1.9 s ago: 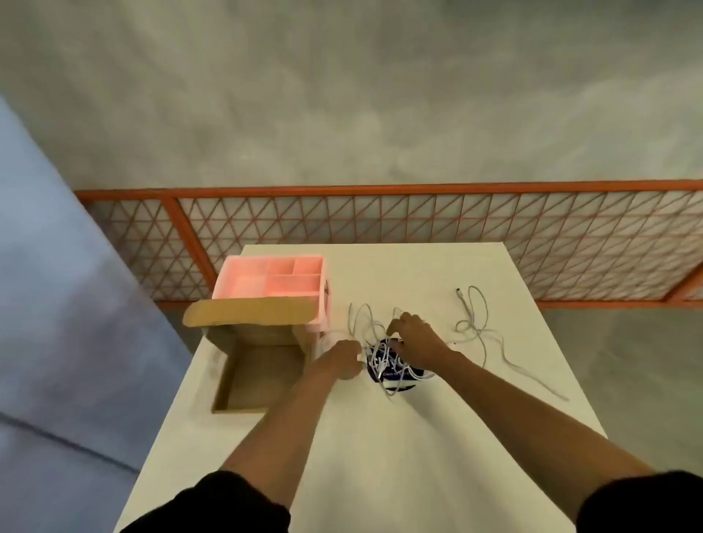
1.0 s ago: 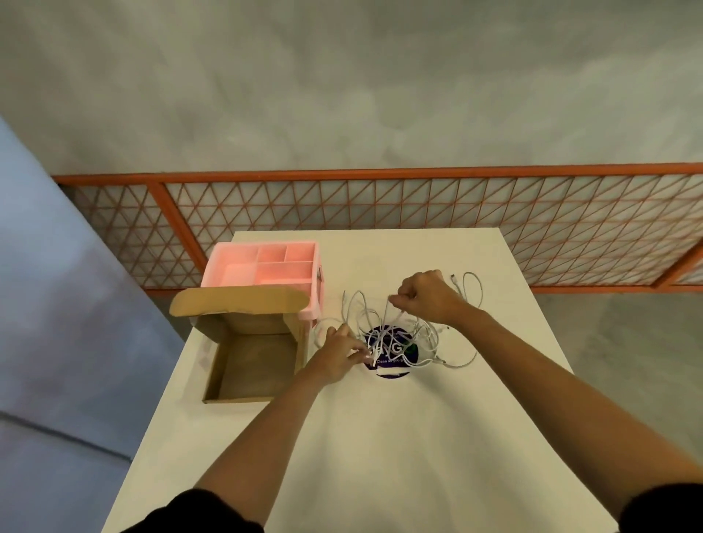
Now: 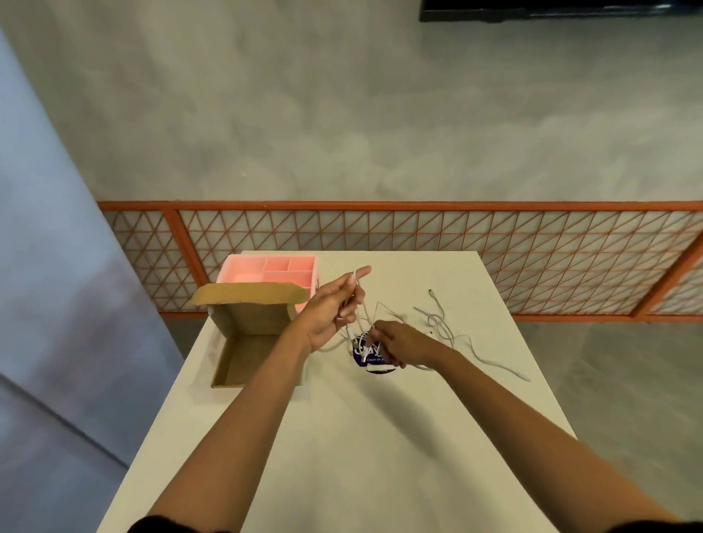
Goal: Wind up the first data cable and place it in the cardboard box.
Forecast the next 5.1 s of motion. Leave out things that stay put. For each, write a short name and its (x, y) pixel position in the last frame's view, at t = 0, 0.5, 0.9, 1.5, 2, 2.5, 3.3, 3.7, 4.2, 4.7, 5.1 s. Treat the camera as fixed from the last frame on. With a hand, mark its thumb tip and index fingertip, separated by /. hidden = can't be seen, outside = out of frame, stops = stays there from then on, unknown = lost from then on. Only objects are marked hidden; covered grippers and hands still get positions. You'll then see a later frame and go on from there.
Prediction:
white data cable: (379, 330) (358, 310) (355, 296) (364, 296) (363, 299) (359, 294) (348, 313) (361, 315) (360, 311) (358, 310) (366, 311)
left hand: (356, 277)/(370, 270) (346, 307)/(359, 308) (345, 292)/(369, 301) (349, 283)/(352, 303) (354, 286)/(359, 300) (344, 274)/(368, 276) (341, 272)/(342, 261) (347, 303)/(356, 295) (352, 299)/(369, 295) (352, 294)/(370, 287) (361, 309)/(386, 303)
right hand: (378, 331)/(372, 347) (350, 311)/(363, 325) (357, 279)/(363, 289) (366, 273)/(374, 295) (367, 265)/(370, 285) (375, 269)/(374, 286) (357, 336)/(363, 351) (370, 290)/(377, 297) (369, 280)/(372, 288) (362, 298)/(362, 304) (363, 265)/(366, 276)

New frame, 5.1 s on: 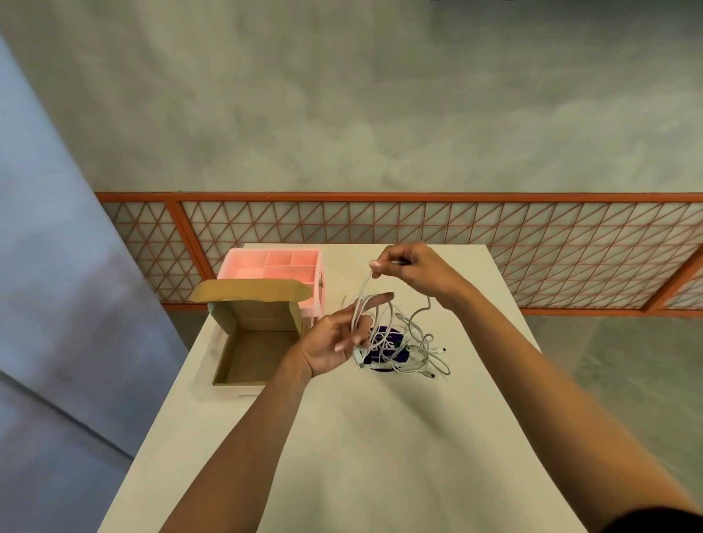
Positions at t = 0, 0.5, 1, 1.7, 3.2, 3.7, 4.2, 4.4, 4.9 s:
white data cable: (371, 311) (370, 307) (370, 306) (372, 311) (347, 315) (363, 329) (370, 326) (368, 325) (366, 320)
left hand: (365, 309)/(392, 303) (352, 293)/(347, 305) (357, 293)/(355, 304) (365, 300)/(369, 311) (343, 283)/(344, 269) (367, 315)/(381, 316) (367, 306)/(364, 321) (363, 307)/(364, 319) (358, 303)/(357, 316)
right hand: (368, 263)/(372, 275) (372, 299)/(366, 310) (380, 302)/(377, 308) (394, 241)/(389, 259) (364, 329)/(364, 346) (361, 302)/(387, 307) (372, 278)/(373, 296) (376, 301)/(364, 322) (373, 305)/(373, 317)

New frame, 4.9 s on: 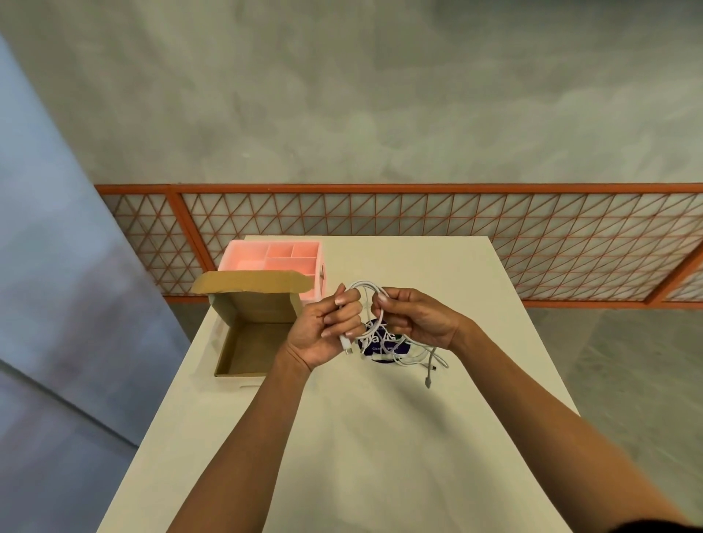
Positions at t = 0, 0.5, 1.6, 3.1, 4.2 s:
white data cable: (367, 311) (370, 311) (351, 307) (367, 319) (357, 313)
left hand: (359, 294)/(358, 307) (353, 285)/(354, 308) (336, 278)/(327, 302) (360, 292)/(341, 317) (350, 290)/(338, 313)
right hand: (375, 296)/(374, 308) (376, 289)/(379, 307) (386, 322)/(382, 331) (378, 293)/(367, 298) (367, 327)/(378, 306)

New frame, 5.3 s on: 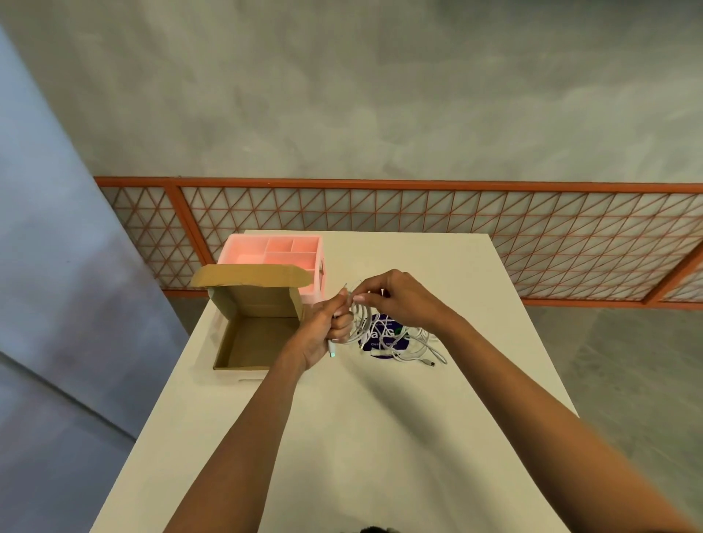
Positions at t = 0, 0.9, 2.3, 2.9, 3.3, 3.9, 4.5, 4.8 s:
white data cable: (354, 319) (373, 329) (360, 314) (360, 317) (356, 315) (339, 319) (328, 325) (326, 329)
left hand: (349, 291)/(336, 314) (368, 310)/(371, 333) (359, 289)/(361, 302) (360, 291)/(365, 305) (356, 291)/(363, 303) (338, 293)/(339, 310) (323, 303)/(326, 307) (322, 310)/(321, 310)
right hand: (356, 294)/(352, 298) (384, 268)/(382, 285) (400, 289)/(392, 289) (375, 298)/(363, 304) (355, 308)/(345, 308) (350, 332)/(353, 319) (372, 310)/(355, 312) (383, 287)/(368, 295)

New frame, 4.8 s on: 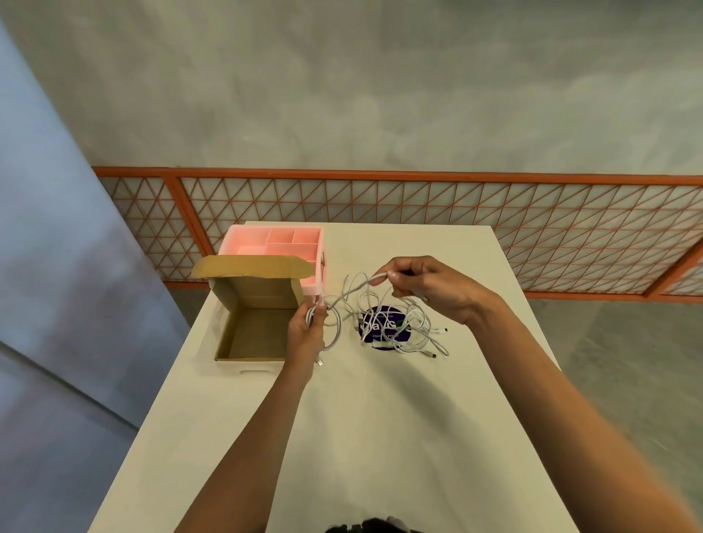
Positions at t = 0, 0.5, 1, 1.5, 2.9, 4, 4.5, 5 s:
white data cable: (328, 321) (343, 325) (350, 330) (354, 324) (352, 316) (344, 314) (343, 315) (338, 314)
left hand: (324, 301)/(323, 302) (350, 308)/(352, 307) (361, 313)/(362, 316) (370, 317)/(369, 306) (362, 297)/(356, 293) (354, 296)/(348, 292) (351, 298)/(343, 296) (342, 296)/(332, 294)
right hand: (386, 279)/(371, 286) (415, 264)/(407, 266) (375, 323)/(377, 327) (389, 297)/(390, 307) (364, 297)/(355, 311) (367, 314)/(364, 322) (366, 314)/(343, 311) (375, 293)/(356, 300)

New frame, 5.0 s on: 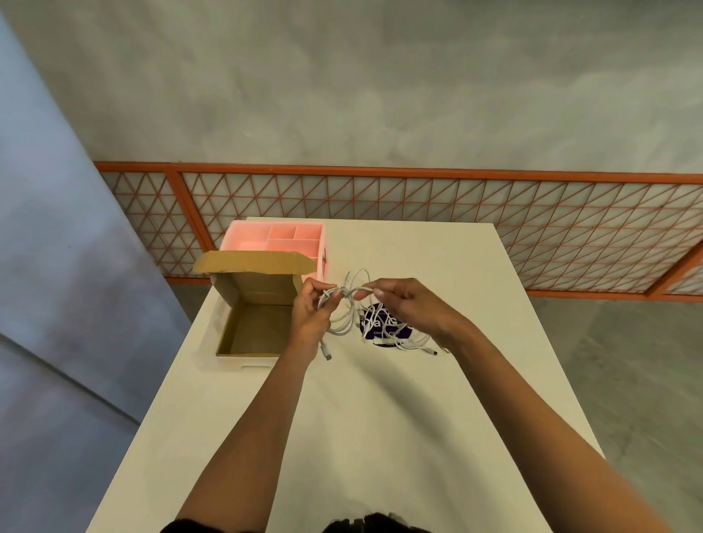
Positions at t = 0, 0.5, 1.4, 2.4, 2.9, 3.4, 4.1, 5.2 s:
white data cable: (339, 310) (359, 307) (359, 305) (365, 307) (364, 306) (358, 300) (357, 296) (366, 299)
left hand: (343, 293)/(334, 290) (369, 298)/(366, 277) (371, 284)/(371, 281) (378, 290)/(378, 285) (374, 286)/(371, 283) (368, 280)/(361, 278) (360, 272)/(352, 276) (385, 292)/(380, 275)
right hand: (378, 289)/(358, 296) (412, 269)/(398, 279) (402, 296)/(395, 300) (378, 303)/(371, 296) (369, 309)/(364, 309) (376, 299)/(380, 302) (386, 286)/(378, 295) (397, 286)/(386, 286)

